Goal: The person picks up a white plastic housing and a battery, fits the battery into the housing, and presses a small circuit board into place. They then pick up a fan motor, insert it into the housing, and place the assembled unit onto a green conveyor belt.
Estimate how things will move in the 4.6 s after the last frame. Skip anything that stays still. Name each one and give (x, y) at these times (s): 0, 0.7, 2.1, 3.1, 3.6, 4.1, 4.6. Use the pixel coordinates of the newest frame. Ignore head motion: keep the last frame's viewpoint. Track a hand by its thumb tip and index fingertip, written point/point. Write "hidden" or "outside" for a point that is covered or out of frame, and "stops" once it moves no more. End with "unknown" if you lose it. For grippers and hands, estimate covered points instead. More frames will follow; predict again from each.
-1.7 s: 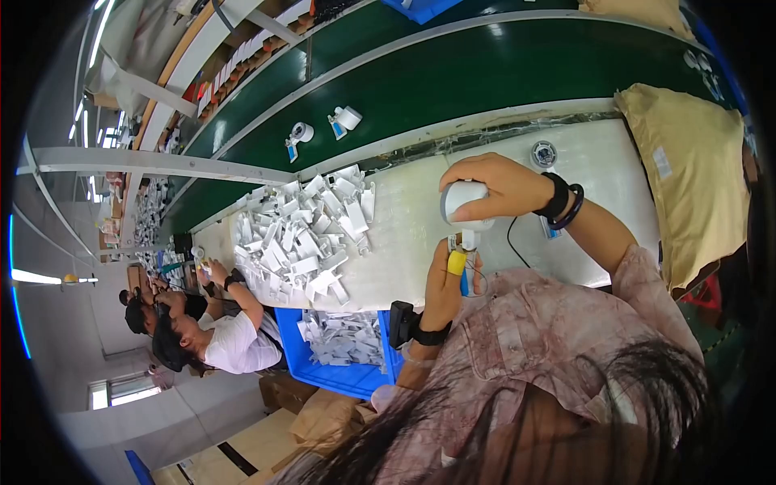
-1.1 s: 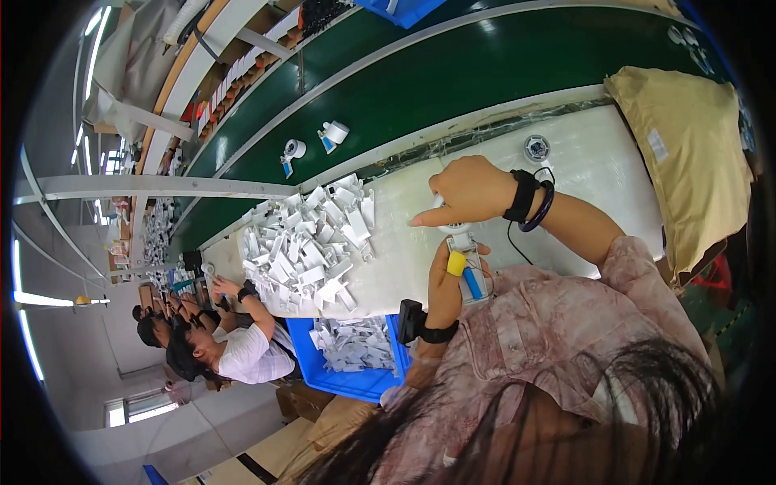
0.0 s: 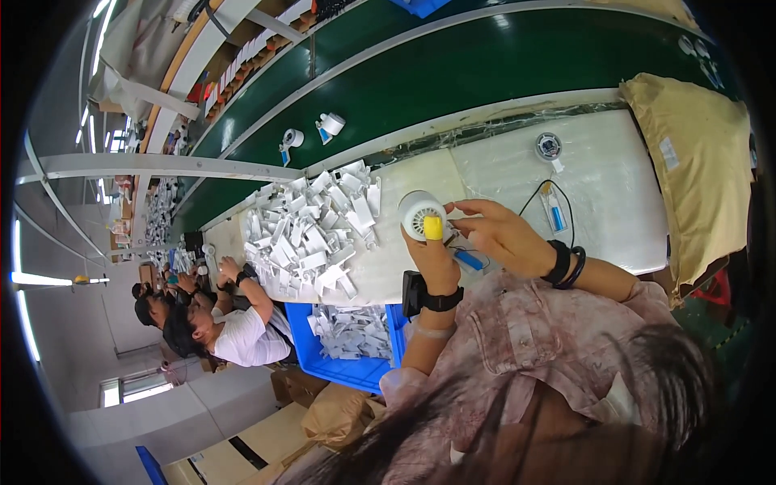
white handheld fan with blue battery: (436, 228) (428, 235) (428, 239) (386, 277) (374, 274) (377, 268) (376, 267)
left hand: (430, 217)/(416, 203) (425, 225)/(411, 216) (414, 228)/(428, 221) (370, 275)/(379, 263) (357, 273)/(367, 260) (361, 269)/(370, 253) (361, 269)/(368, 253)
right hand: (477, 237)/(459, 229) (459, 285)/(448, 235) (468, 258)/(463, 248) (442, 228)/(436, 221) (370, 215)/(369, 203) (370, 221)/(364, 194) (392, 215)/(380, 198)

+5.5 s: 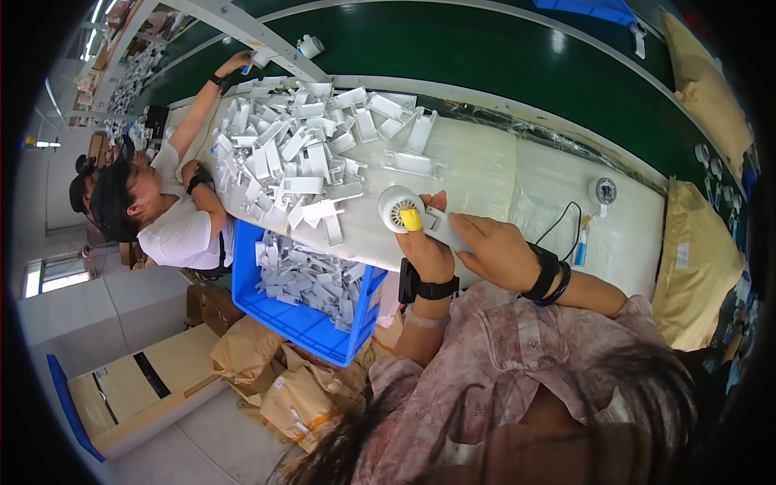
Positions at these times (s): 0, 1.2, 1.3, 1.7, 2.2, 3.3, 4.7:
white handheld fan with blue battery: (420, 218) (515, 190) (541, 183) (575, 136) (474, 43) (629, 59) (629, 59)
white plastic handle cover: hidden (544, 222) (565, 218) (587, 173) (474, 53) (633, 74) (633, 74)
white handheld fan with blue battery: (594, 216) (594, 216) (594, 216) (594, 216) (594, 216) (573, 210) (587, 236)
left hand: (408, 211)/(413, 195) (474, 205)/(471, 187) (481, 206)/(482, 187) (514, 166)/(516, 148) (451, 62)/(448, 48) (552, 235)/(549, 198) (558, 251)/(570, 219)

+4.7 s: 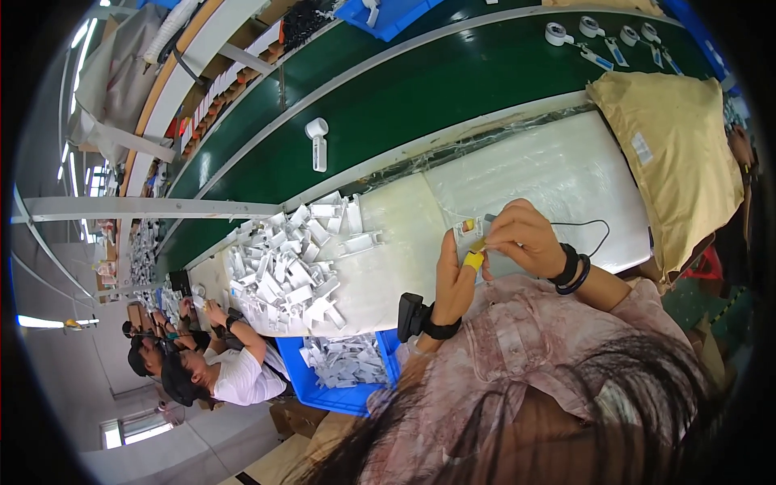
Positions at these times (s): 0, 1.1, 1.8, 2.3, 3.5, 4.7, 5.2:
white handheld fan with blue battery: (477, 233) (480, 237) (477, 236) (475, 236) (456, 218) (322, 121) (322, 121)
white handheld fan with blue battery: (575, 45) (575, 45) (575, 45) (575, 45) (575, 45) (515, 87) (491, 179)
left hand: (474, 255)/(470, 222) (479, 251)/(477, 227) (476, 246)/(478, 230) (482, 248)/(481, 229) (434, 206)/(446, 201) (472, 165)/(477, 161) (485, 178)/(491, 177)
right hand: (495, 245)/(494, 241) (493, 244)/(490, 239) (491, 246)/(488, 241) (493, 248)/(487, 242) (501, 227)/(501, 218) (516, 130)/(527, 105) (514, 188)/(507, 162)

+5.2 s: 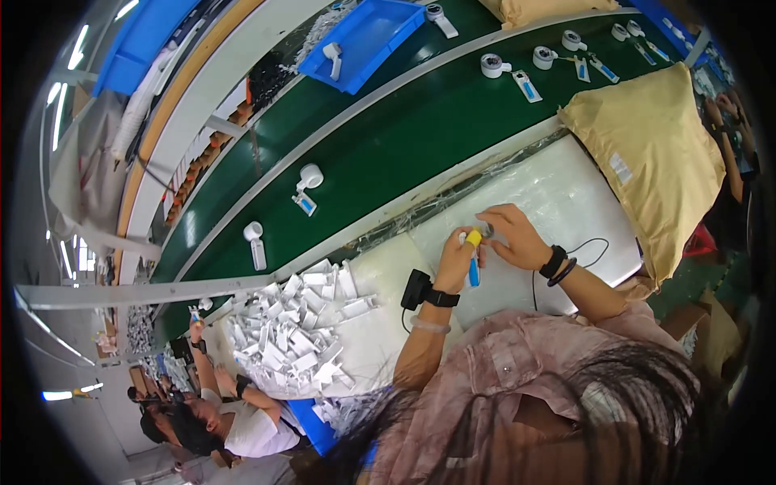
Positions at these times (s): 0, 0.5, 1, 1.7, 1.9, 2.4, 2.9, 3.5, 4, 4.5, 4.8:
white handheld fan with blue battery: (477, 245) (458, 326) (472, 323) (472, 297) (473, 298) (475, 301) (476, 301) (478, 302) (414, 252) (326, 193) (309, 210)
white handheld fan with blue battery: (509, 74) (509, 74) (509, 74) (509, 74) (509, 74) (509, 74) (509, 74) (509, 74) (509, 74) (509, 74) (423, 101)
left hand: (469, 233)/(474, 230) (470, 321)/(465, 294) (463, 312)/(468, 299) (471, 303)/(469, 276) (472, 306)/(471, 280) (474, 309)/(474, 284) (480, 305)/(474, 283) (480, 303)/(481, 292) (396, 241)/(400, 233) (320, 210)/(305, 215) (375, 252)/(366, 238)
right hand: (498, 238)/(488, 214) (489, 304)/(487, 304) (491, 325)/(493, 319) (489, 296)/(486, 292) (487, 298)/(485, 294) (489, 299)/(487, 295) (492, 300)/(488, 297) (491, 304)/(489, 301) (494, 272)/(489, 259) (476, 110)/(466, 105) (459, 112)/(451, 109)

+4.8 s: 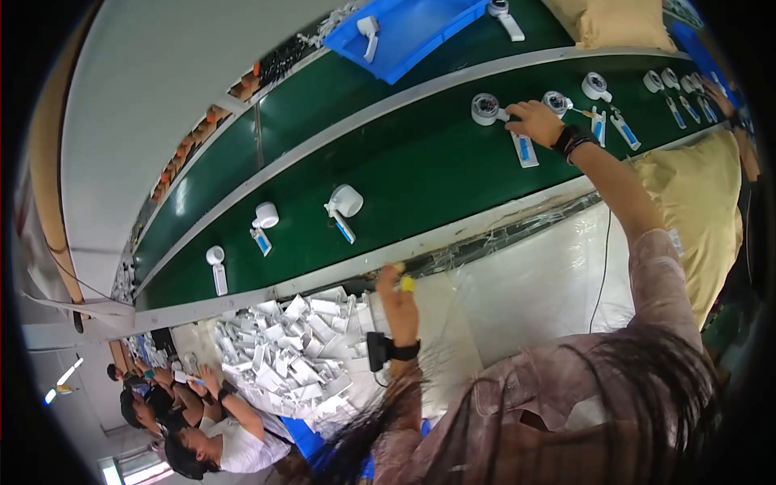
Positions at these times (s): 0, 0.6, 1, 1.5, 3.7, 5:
white handheld fan with blue battery: (506, 124) (536, 374) (548, 437) (534, 477) (556, 436) (552, 421)
left hand: (405, 284)/(396, 268) (503, 341)/(477, 304) (515, 387)/(513, 365) (491, 378)/(493, 376) (522, 391)/(525, 365) (522, 383)/(526, 370)
right hand: (519, 132)/(511, 127) (525, 326)/(526, 319) (534, 370)/(529, 371) (534, 399)/(530, 392) (541, 386)/(544, 391) (540, 382)/(542, 384)

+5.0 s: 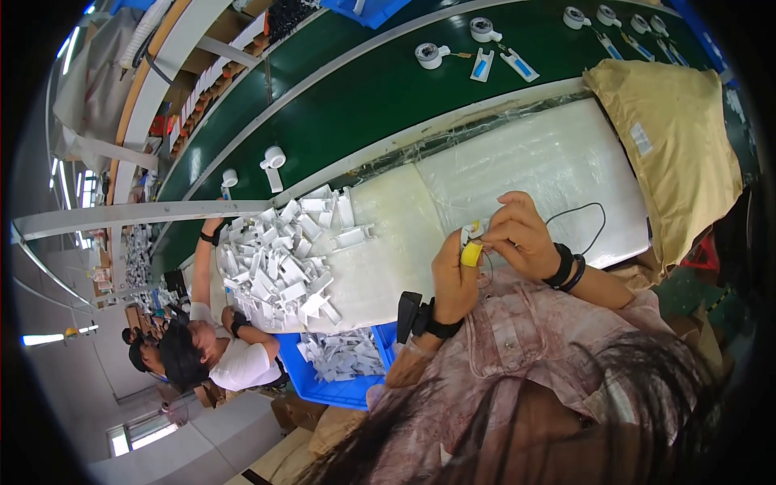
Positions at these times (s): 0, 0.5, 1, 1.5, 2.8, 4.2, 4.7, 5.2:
white handheld fan with blue battery: (477, 233) (457, 226) (362, 130) (342, 135) (329, 150) (313, 155) (309, 158) (304, 162)
left hand: (473, 245)/(477, 233) (425, 215)/(443, 204) (344, 125)/(356, 124) (323, 131)/(333, 136) (313, 150)/(320, 151) (300, 157)/(308, 157) (297, 160)/(305, 159) (290, 166)/(299, 163)
right hand: (491, 243)/(489, 238) (494, 221)/(494, 216) (476, 162)/(474, 157) (442, 107)/(441, 106) (456, 131)/(455, 132) stops

